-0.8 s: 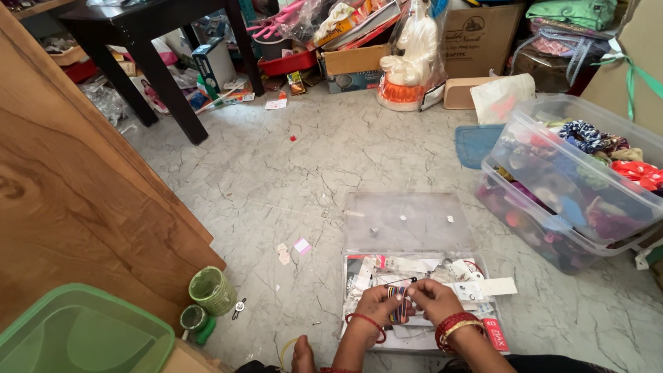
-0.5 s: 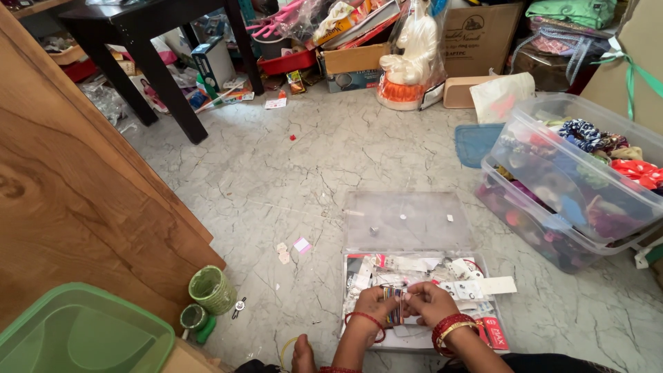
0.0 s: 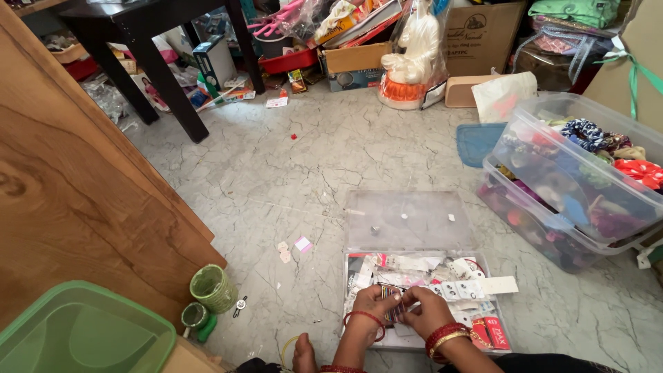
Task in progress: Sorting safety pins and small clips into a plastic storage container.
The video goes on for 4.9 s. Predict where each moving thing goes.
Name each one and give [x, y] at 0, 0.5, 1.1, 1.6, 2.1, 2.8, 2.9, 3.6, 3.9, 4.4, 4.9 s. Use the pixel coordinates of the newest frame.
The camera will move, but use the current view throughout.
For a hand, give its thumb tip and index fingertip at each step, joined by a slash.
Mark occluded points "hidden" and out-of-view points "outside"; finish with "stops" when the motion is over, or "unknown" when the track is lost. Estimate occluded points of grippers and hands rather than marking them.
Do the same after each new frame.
right hand: [402, 316]/[406, 304] [403, 302]/[406, 301] [405, 304]/[408, 303] [406, 305]/[405, 302] [402, 314]/[398, 306] [403, 312]/[399, 309] [401, 313]/[397, 310] [401, 304]/[402, 286] [401, 302]/[401, 291] [407, 293]/[406, 288] [410, 300]/[407, 297]

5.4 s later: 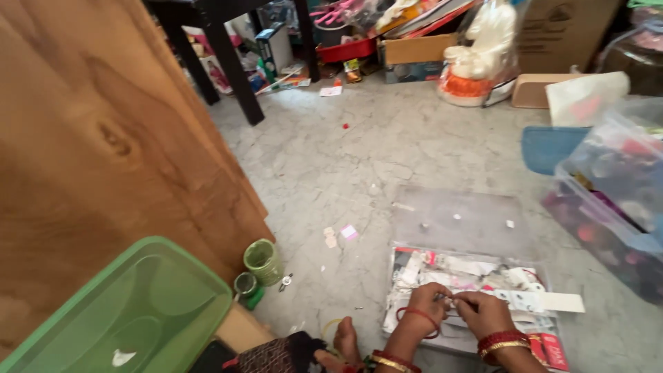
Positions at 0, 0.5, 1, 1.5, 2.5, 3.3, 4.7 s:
bunch of colorful safety pins: [448, 301] [450, 299] [452, 296] [458, 314] [471, 327] stops
flat clear plastic box with hinged lid: [467, 285] [467, 285] [467, 285] [467, 285] [467, 285] [455, 280] [482, 297]
long white card strip of small clips: [517, 300] [517, 300] [517, 300] [517, 300] [502, 299] [481, 300] [488, 297]
left hand: [450, 299]/[451, 298] [449, 296]/[450, 292] [443, 303]/[440, 294] [428, 297]/[428, 285] [440, 318]/[428, 277] [401, 311]/[393, 297] [390, 258]/[394, 259]
right hand: [457, 303]/[456, 297] [460, 299]/[459, 299] [464, 303]/[463, 298] [468, 314]/[469, 310] [479, 320]/[489, 293] [513, 256]/[541, 250] [578, 266]/[565, 294]

